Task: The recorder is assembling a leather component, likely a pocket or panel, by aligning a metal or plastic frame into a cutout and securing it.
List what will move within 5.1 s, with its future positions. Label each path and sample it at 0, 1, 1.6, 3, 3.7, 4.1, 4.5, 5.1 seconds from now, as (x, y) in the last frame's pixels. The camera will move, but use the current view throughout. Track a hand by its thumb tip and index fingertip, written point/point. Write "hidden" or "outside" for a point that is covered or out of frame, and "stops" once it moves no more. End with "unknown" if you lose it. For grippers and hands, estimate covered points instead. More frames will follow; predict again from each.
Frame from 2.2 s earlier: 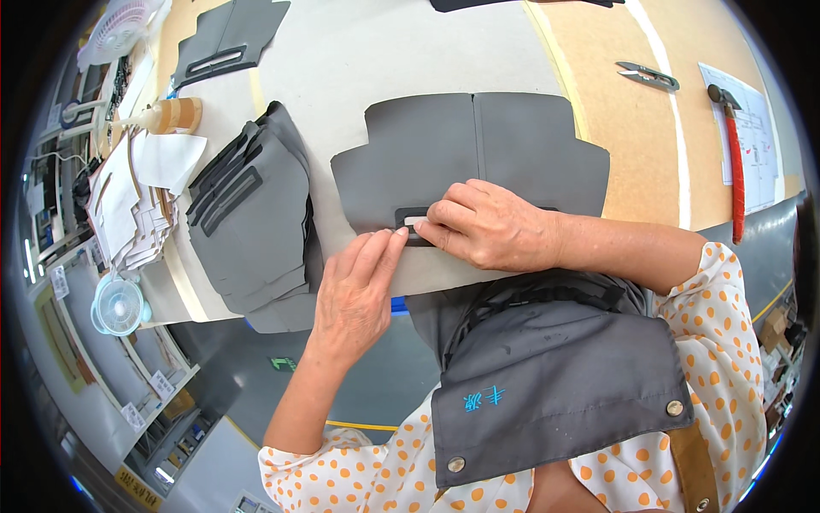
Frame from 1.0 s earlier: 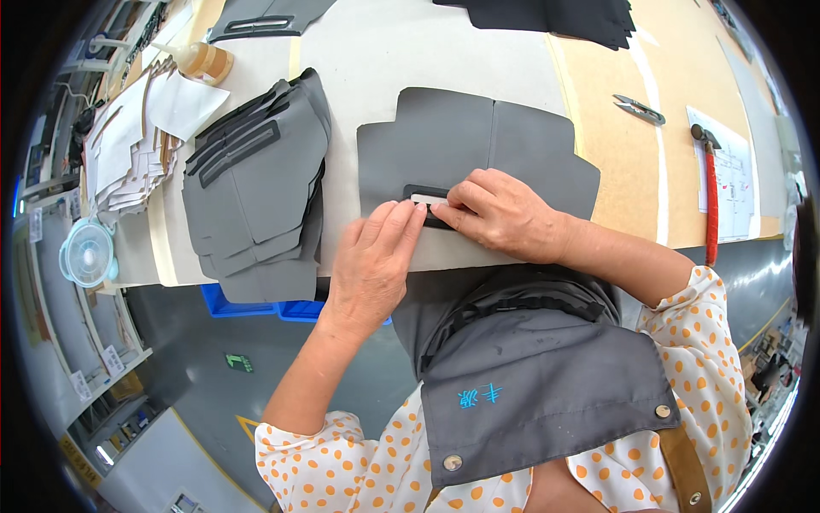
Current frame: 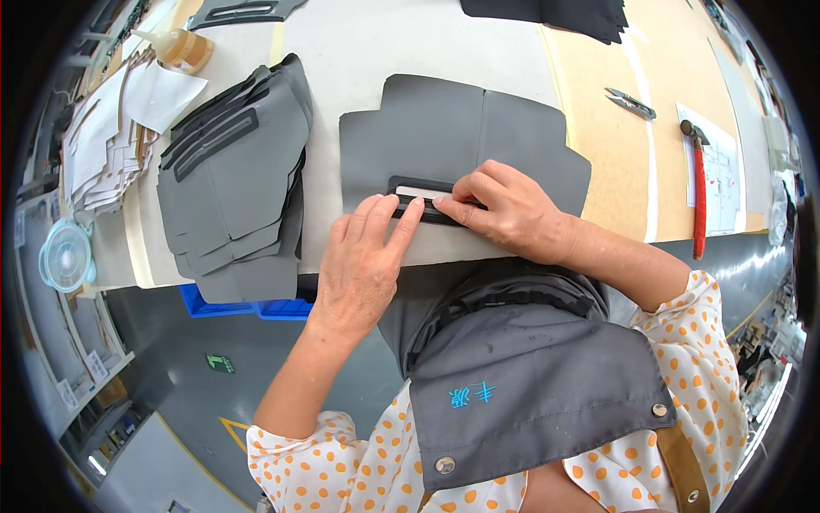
left hand: (376, 243)/(420, 200) (397, 245)/(427, 199) (394, 248)/(435, 203) (408, 253)/(450, 208) (416, 255)/(451, 211) (415, 255)/(453, 211) (415, 255)/(456, 212) (407, 262)/(461, 215)
right hand: (472, 215)/(444, 198) (473, 212)/(463, 200) (481, 216)/(458, 206) (494, 230)/(472, 211) (490, 221)/(478, 205) (498, 224)/(477, 211) (501, 233)/(478, 212) (499, 233)/(479, 213)

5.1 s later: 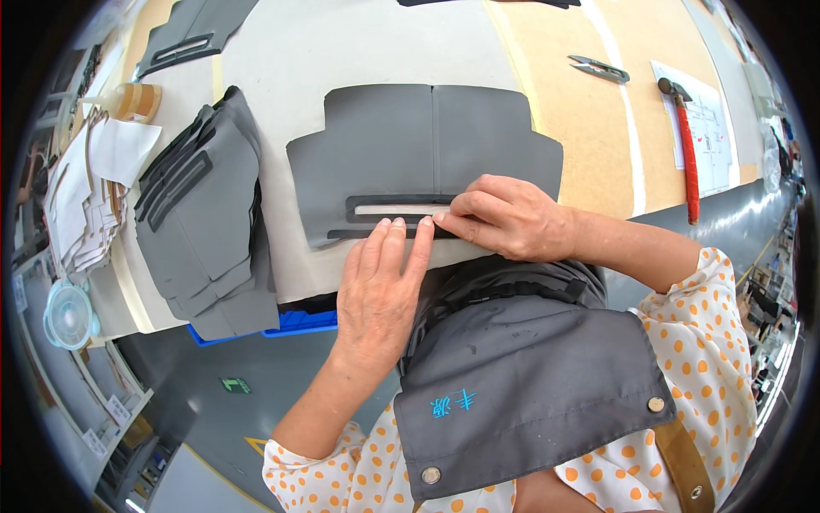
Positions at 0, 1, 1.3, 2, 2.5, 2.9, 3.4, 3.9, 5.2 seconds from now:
left hand: (384, 274)/(428, 220) (385, 274)/(428, 221) (382, 276)/(428, 220) (395, 270)/(425, 222) (379, 277)/(420, 223) (394, 269)/(428, 217) (401, 266)/(431, 216) (408, 269)/(448, 218) (439, 269)/(468, 220)
right hand: (473, 231)/(447, 215) (474, 236)/(452, 215) (471, 233)/(448, 216) (480, 231)/(451, 218) (478, 237)/(453, 217) (476, 239)/(455, 218) (478, 225)/(461, 215) (490, 227)/(466, 211) (508, 227)/(488, 218)

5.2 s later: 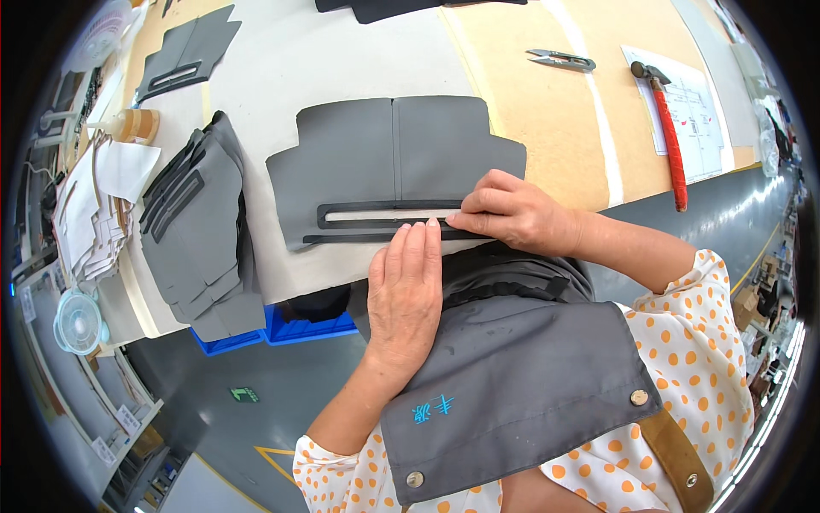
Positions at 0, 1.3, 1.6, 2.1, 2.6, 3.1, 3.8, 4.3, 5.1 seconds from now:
left hand: (415, 270)/(438, 221) (431, 269)/(451, 226) (429, 270)/(448, 227) (337, 275)/(343, 241) (327, 216)/(317, 225) (326, 224)/(309, 227) (322, 233)/(308, 232) stops
right hand: (479, 226)/(455, 218) (510, 232)/(475, 222) (506, 230)/(473, 223) (397, 230)/(367, 218) (391, 240)/(352, 221) (378, 243)/(352, 223) (378, 248)/(357, 230) (377, 247)/(356, 229) (379, 246)/(354, 225)

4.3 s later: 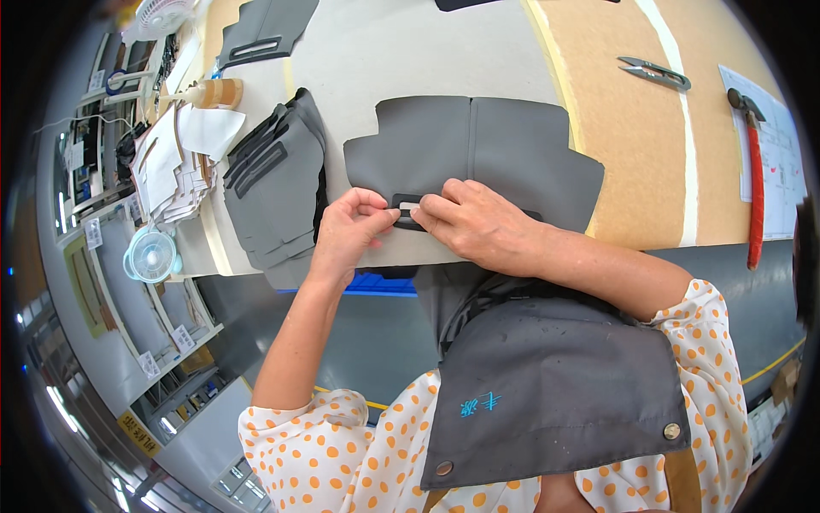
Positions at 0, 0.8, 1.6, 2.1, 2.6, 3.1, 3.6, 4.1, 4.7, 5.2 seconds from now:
red-handled hammer: (755, 165) (755, 165) (755, 165) (755, 165) (755, 165) (755, 165) (755, 165) (755, 165) (762, 152) (538, 272)
left hand: (396, 213)/(383, 206) (399, 210)/(387, 205) (400, 202)/(390, 200) (404, 202)/(394, 201) (410, 196)/(397, 197) (407, 202)/(396, 201) (408, 205)/(397, 200) (399, 214)/(396, 196) (407, 217)/(411, 198) (409, 226)/(414, 207)
right hand: (447, 234)/(428, 215) (449, 234)/(427, 210) (444, 216)/(415, 202) (456, 222)/(420, 203) (457, 224)/(421, 205) (454, 223)/(423, 206) (454, 221)/(422, 207) (732, 121)/(741, 103) (756, 146)/(765, 141) (567, 238)/(529, 197)

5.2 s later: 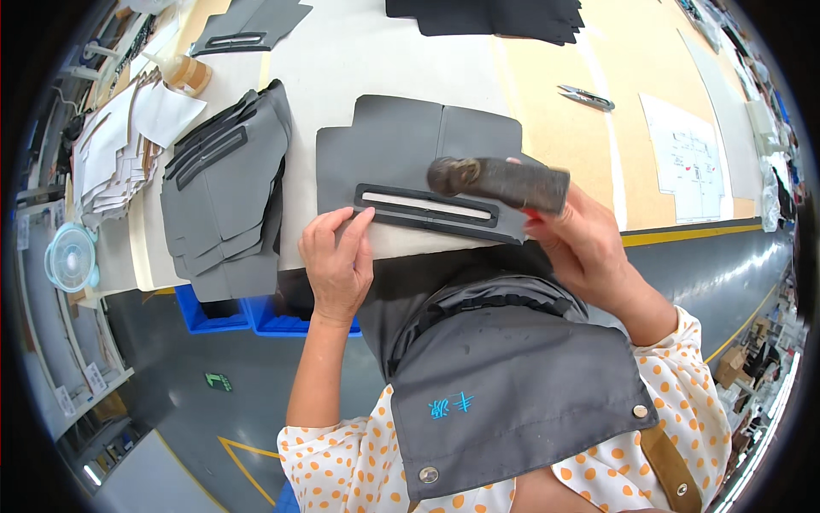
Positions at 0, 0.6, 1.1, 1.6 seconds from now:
red-handled hammer: (538, 205) (490, 195) (495, 219) (635, 178)
right hand: (527, 219)/(504, 171) (497, 203)/(454, 167) (504, 218)/(457, 191) (608, 159)/(612, 123)

